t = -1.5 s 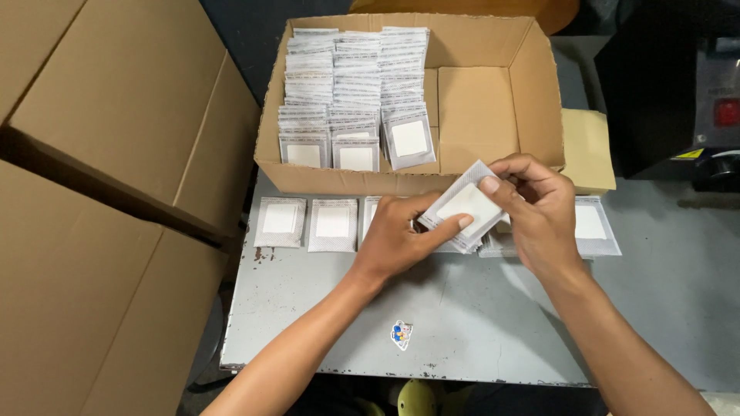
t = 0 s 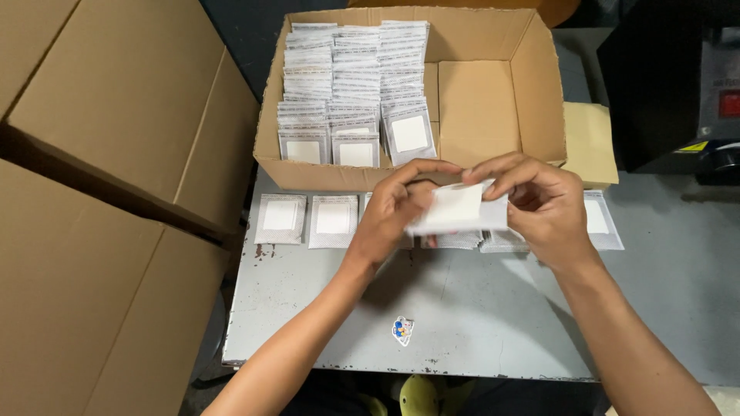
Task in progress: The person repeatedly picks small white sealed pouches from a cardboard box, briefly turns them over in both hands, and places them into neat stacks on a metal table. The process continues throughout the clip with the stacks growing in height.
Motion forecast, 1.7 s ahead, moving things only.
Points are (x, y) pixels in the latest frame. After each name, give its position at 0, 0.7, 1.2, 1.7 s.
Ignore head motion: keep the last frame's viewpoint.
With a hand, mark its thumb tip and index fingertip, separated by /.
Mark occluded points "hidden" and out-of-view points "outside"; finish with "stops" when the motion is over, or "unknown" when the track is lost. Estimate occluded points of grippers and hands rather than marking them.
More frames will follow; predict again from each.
white sealed pouch: (456, 208) (457, 187) (458, 177) (452, 171)
left hand: (432, 197)/(456, 170) (446, 185)/(419, 141) (438, 180)/(403, 129) (438, 185)/(407, 125)
right hand: (482, 206)/(490, 197) (484, 174)/(508, 128) (472, 192)/(476, 140) (466, 184)/(468, 149)

